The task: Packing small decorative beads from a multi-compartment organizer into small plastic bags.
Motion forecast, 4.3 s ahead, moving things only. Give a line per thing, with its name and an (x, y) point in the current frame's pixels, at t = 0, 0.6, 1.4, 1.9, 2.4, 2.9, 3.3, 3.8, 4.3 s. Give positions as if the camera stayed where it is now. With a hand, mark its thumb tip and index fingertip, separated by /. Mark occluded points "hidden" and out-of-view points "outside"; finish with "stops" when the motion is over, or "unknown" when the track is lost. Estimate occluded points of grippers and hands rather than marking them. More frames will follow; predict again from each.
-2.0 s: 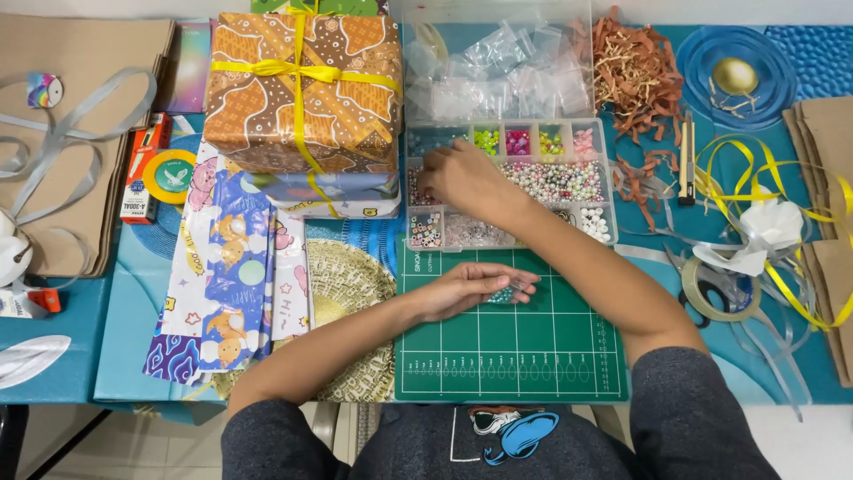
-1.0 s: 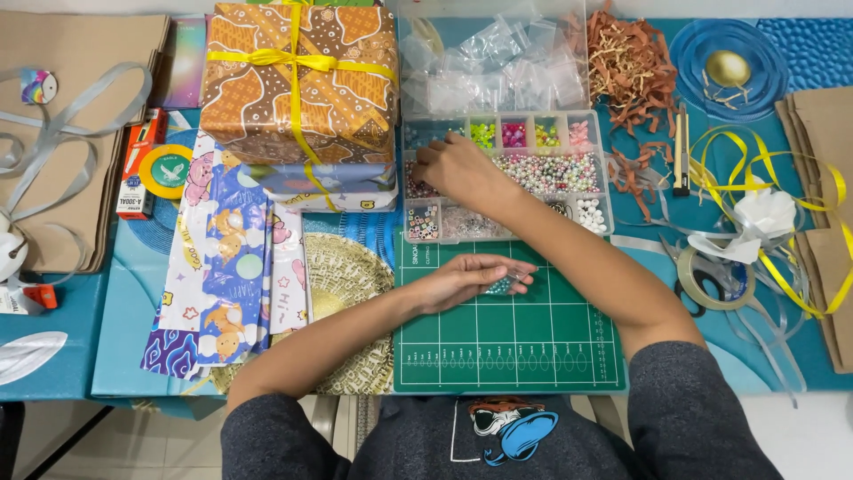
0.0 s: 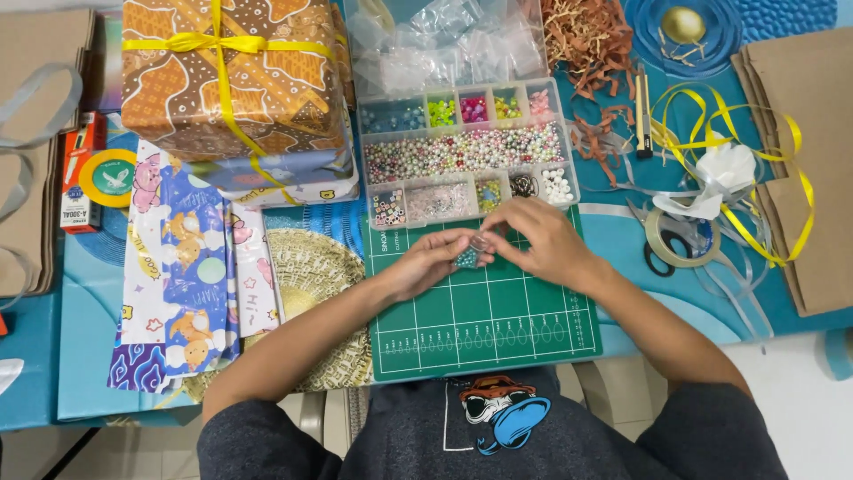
small clear plastic bag of teal beads: (468, 255) (475, 260) (486, 242) (590, 220) (540, 232) (478, 270) (476, 271) (470, 267) (467, 269)
left hand: (467, 238)/(490, 236) (478, 247)/(496, 239) (482, 256)/(498, 245) (475, 249)/(488, 226) (474, 248)/(490, 235) (477, 254)/(494, 248) (477, 249)/(495, 238) (473, 239)/(500, 238) (470, 248)/(496, 257)
right hand: (486, 234)/(485, 230) (493, 245)/(488, 239) (499, 233)/(501, 231) (591, 196)/(597, 196) (546, 212)/(548, 209) (494, 259)/(491, 256) (489, 252)/(485, 250) (504, 231)/(495, 226) (401, 152)/(399, 148)

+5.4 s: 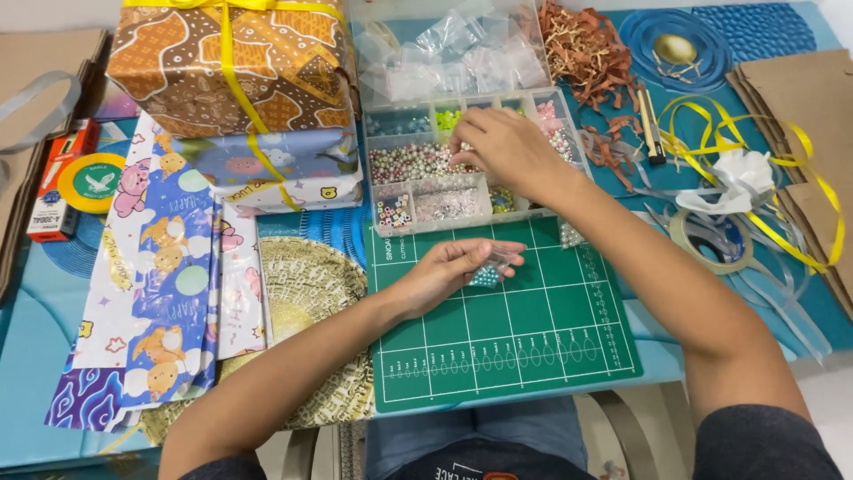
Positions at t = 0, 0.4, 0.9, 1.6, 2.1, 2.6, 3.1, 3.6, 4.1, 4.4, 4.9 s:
right hand: (447, 163)/(460, 148) (500, 181)/(504, 176) (508, 236)/(502, 234) (435, 154)/(428, 151) (382, 179)/(385, 178) (376, 185)/(381, 182) (430, 178)/(430, 172) (507, 239)/(504, 233) (408, 163)/(409, 156) (374, 166)/(381, 152) (377, 160)/(382, 154)

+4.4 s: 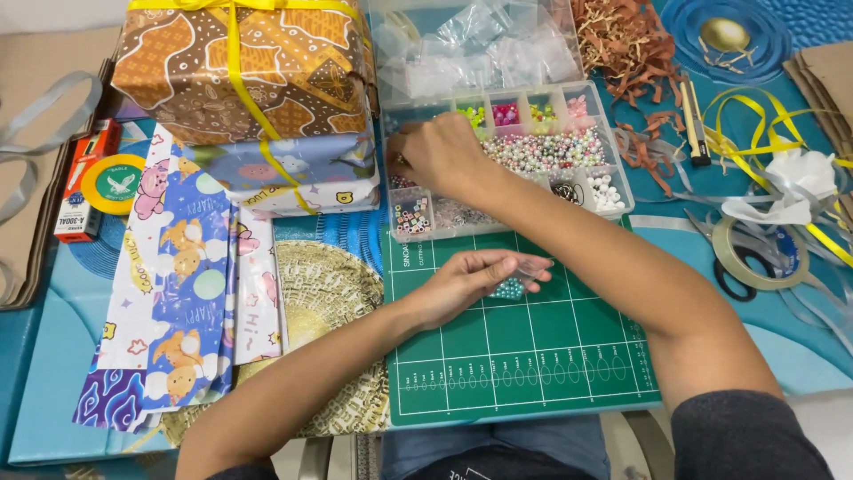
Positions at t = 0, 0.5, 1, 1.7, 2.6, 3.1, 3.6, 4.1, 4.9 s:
right hand: (393, 168)/(401, 153) (396, 162)/(402, 155) (405, 156)/(408, 152) (474, 182)/(480, 171) (416, 166)/(418, 161) (391, 165)/(399, 158) (422, 157)/(425, 151) (537, 248)/(528, 244) (488, 147)/(490, 157)

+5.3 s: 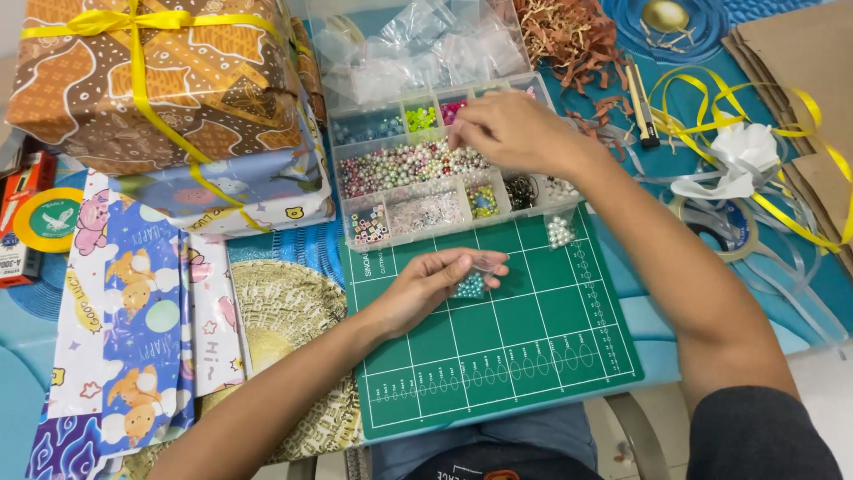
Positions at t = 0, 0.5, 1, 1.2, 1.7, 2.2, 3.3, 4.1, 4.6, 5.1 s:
right hand: (455, 128)/(454, 151) (528, 136)/(512, 133) (549, 108)/(551, 112) (533, 117)/(551, 118) (535, 127)/(532, 125) (521, 146)/(525, 137) (515, 143)/(520, 132) (498, 236)/(493, 236) (492, 151)/(491, 145) (490, 148)/(492, 144)

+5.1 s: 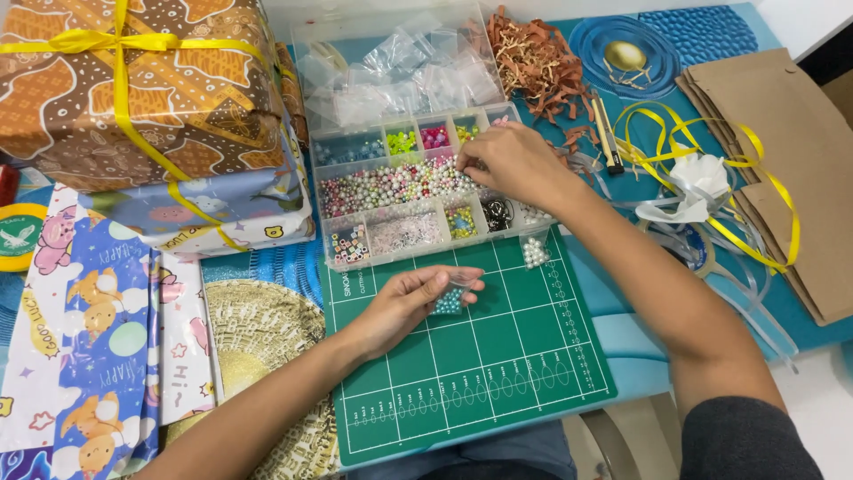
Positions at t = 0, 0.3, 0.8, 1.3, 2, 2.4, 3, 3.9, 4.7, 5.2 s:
right hand: (466, 174)/(468, 170) (466, 178)/(467, 176) (459, 179)/(463, 173) (468, 252)/(464, 246) (472, 270)/(459, 261) (518, 165)/(516, 163) (506, 172)/(501, 159) (497, 164)/(494, 156) (472, 256)/(470, 249) (473, 266)/(464, 252)

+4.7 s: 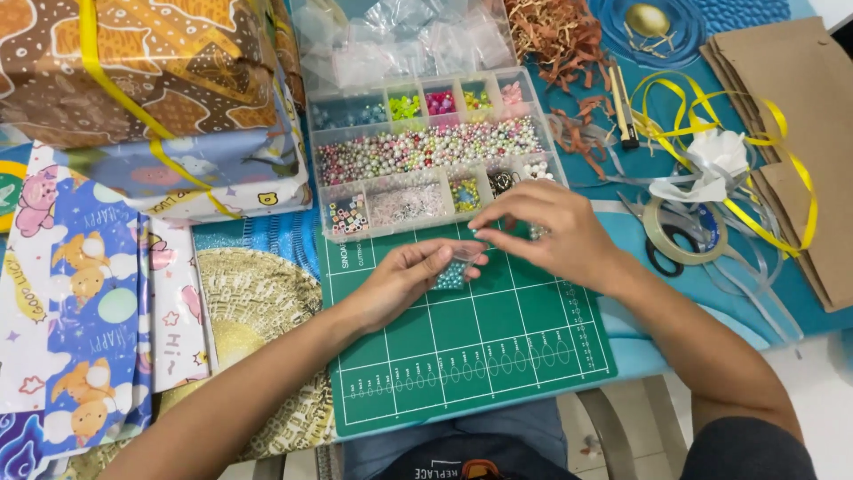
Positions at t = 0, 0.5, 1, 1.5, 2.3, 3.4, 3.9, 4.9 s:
small clear plastic bag of teal beads: (450, 272) (450, 272) (450, 273) (451, 271) (455, 270) (464, 252) (460, 283) (457, 274)
left hand: (451, 244)/(480, 243) (450, 244)/(478, 246) (450, 246)/(480, 244) (448, 246)/(478, 243) (450, 247)/(482, 239) (468, 270)/(488, 260) (454, 255)/(476, 247) (452, 253)/(475, 242)
right hand: (476, 231)/(473, 224) (475, 242)/(467, 227) (498, 220)/(486, 216) (559, 143)/(553, 139) (525, 182)/(516, 180) (484, 246)/(483, 242) (473, 261)/(469, 256) (476, 250)/(467, 243)

